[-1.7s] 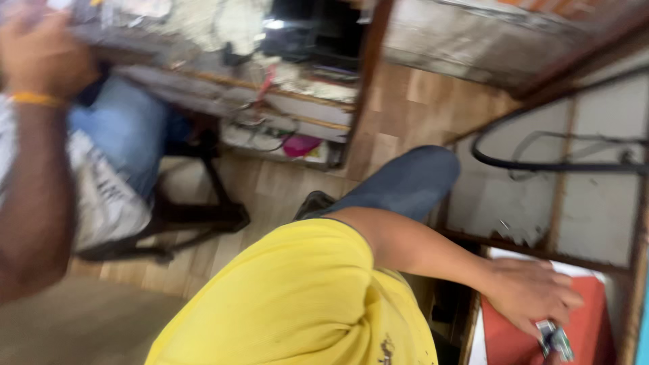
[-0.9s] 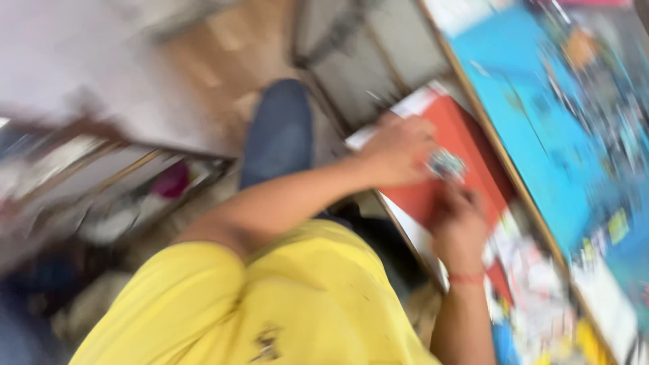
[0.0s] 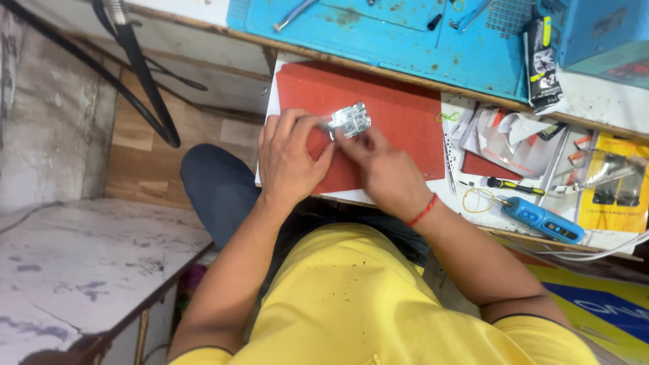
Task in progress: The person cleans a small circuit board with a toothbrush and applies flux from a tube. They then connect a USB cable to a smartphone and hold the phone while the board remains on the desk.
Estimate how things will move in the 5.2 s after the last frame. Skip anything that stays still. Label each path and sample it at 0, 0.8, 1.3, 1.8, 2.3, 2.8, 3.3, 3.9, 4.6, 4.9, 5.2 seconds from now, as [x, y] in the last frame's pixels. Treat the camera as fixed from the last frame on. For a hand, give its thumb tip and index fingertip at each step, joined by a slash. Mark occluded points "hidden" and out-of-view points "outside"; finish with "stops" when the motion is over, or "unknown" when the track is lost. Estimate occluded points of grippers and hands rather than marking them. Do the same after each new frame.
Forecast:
small green circuit board: [351, 121] [341, 130] [345, 125] [348, 132] stops
purple and teal toothbrush: [334, 128] [353, 125] [335, 133] [348, 144] [352, 126] [355, 137] [346, 146] [362, 123] [340, 121] [336, 137] [362, 138]
left hand: [333, 147]/[322, 123] [332, 151]/[319, 123] [331, 152]/[322, 122] [331, 152]/[322, 123] [331, 150]/[325, 123] [330, 153]/[322, 126] [329, 153]/[322, 125] [328, 154]/[323, 137] [327, 152]/[317, 124] stops
right hand: [376, 158]/[347, 127] [380, 159]/[352, 132] [373, 165]/[344, 134] [381, 162]/[355, 133] [380, 164]/[353, 135] [381, 165]/[355, 137] [376, 166]/[349, 136] [384, 165]/[360, 132] [373, 158]/[348, 128] [373, 157]/[346, 129] [389, 159]/[364, 130]

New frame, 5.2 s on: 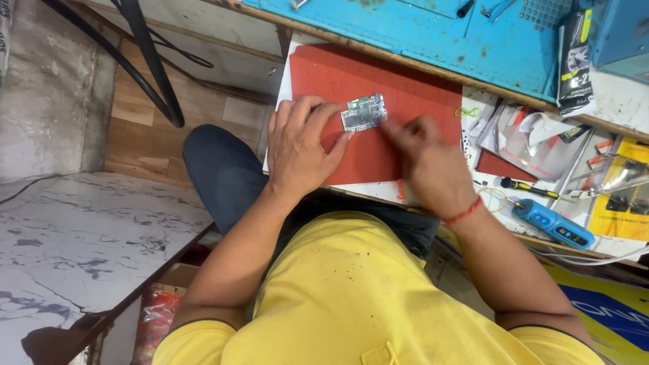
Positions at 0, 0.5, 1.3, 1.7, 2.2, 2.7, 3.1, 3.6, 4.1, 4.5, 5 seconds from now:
purple and teal toothbrush: [382, 122] [384, 98] [362, 125] [362, 112] [368, 122] [389, 102] [353, 122] [362, 121] [365, 106] [374, 102] [378, 109]
right hand: [409, 145]/[385, 113] [407, 142]/[380, 110] [398, 150]/[370, 121] [396, 151]/[368, 119] [395, 153]/[369, 122] [412, 148]/[392, 107] [395, 149]/[365, 117] [407, 130]/[372, 112] [403, 128]/[370, 111] [406, 133]/[374, 109] [412, 145]/[381, 116]

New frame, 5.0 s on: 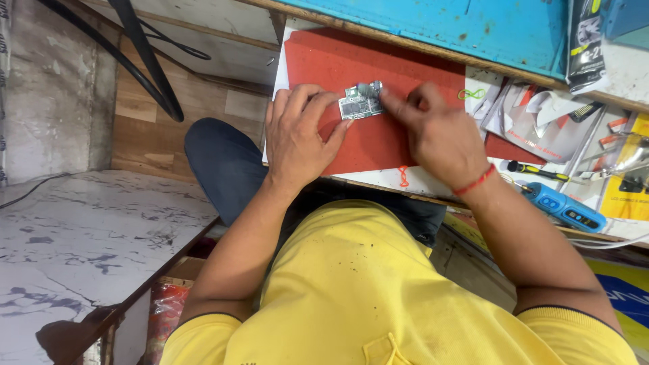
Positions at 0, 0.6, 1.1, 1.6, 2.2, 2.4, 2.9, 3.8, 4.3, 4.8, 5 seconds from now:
purple and teal toothbrush: [377, 94] [373, 111] [375, 101] [356, 109] [363, 113] [364, 108] [371, 109] [373, 108] [376, 108] [385, 102] [438, 95]
left hand: [348, 125]/[339, 98] [349, 124]/[342, 100] [346, 126]/[341, 100] [344, 128]/[337, 93] [337, 128]/[339, 94] [335, 129]/[340, 95] [334, 129]/[338, 99] [334, 130]/[339, 99] [341, 132]/[341, 102] [347, 131]/[341, 102] [347, 123]/[341, 102]
right hand: [414, 130]/[381, 102] [407, 135]/[379, 104] [401, 139]/[374, 107] [391, 143]/[361, 107] [395, 145]/[365, 113] [393, 142]/[366, 110] [404, 143]/[378, 111] [405, 137]/[378, 106] [405, 144]/[380, 112] [420, 135]/[390, 95] [445, 117]/[439, 91]

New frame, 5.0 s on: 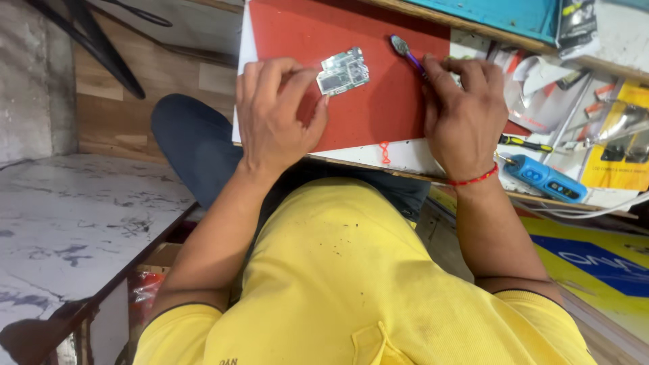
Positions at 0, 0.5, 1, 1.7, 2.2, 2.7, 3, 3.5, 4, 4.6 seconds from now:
small green circuit board: [343, 72] [326, 77] stops
purple and teal toothbrush: [422, 69] [399, 84] [387, 54] stops
left hand: [326, 102]/[318, 78] [318, 128]/[308, 98] outside outside outside outside [2, 318]/outside [136, 217]/[116, 211] [136, 234]/[116, 230] [153, 222]/[156, 217]
right hand: [430, 93]/[423, 65] [407, 111]/[403, 97] [384, 86]/[393, 65] [397, 83]/[406, 65] [393, 104]/[399, 88] [387, 117]/[389, 99] [385, 123]/[386, 102] [344, 78]/[340, 68] [342, 92]/[346, 81] [334, 105]/[335, 87]

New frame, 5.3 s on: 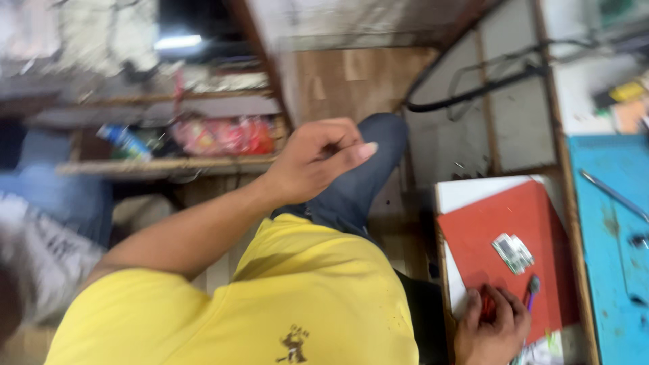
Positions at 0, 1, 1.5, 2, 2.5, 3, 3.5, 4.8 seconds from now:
smartphone wrapped in rubber bands: hidden hidden hidden [138, 160] [166, 150] [501, 200] [537, 232] [519, 243]
left hand: [365, 152]/[347, 165] [354, 120]/[333, 133] [373, 121]/[344, 129] [70, 126]/[94, 93] [143, 123]/[148, 120] [546, 192]/[543, 175] [568, 191]/[593, 247] [561, 200]/[571, 256]
right hand: [475, 295]/[488, 294] [472, 300]/[483, 306] [465, 300]/[476, 302] [445, 302]/[456, 304] [455, 303]/[469, 303] [563, 282]/[523, 225] [542, 277]/[550, 239] [497, 284]/[528, 245]

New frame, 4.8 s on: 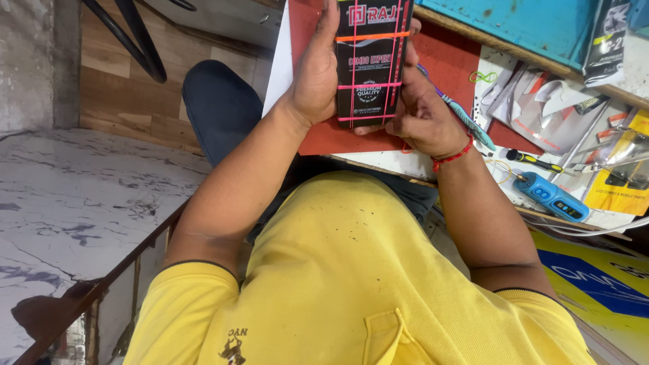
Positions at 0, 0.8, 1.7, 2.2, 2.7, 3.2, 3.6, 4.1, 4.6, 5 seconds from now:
smartphone wrapped in rubber bands: [370, 56] [377, 59] [376, 64] [372, 56] [363, 55] [358, 51] [353, 48] [348, 50] [357, 62] [357, 63]
left hand: outside/[405, 25] [336, 2]/[409, 20] [340, 6]/[415, 31] [326, 0]/[409, 28] outside/[406, 31] outside/[398, 10] outside/[391, 3] outside/[387, 4] outside/[398, 19] [310, 3]/[395, 21]
right hand: [393, 125]/[374, 53] [372, 122]/[395, 67] [391, 95]/[437, 12] [409, 100]/[433, 77] [408, 115]/[426, 97] [397, 118]/[412, 99] [395, 117]/[410, 99] [400, 115]/[413, 95] [414, 72]/[402, 59] [409, 76]/[399, 57]

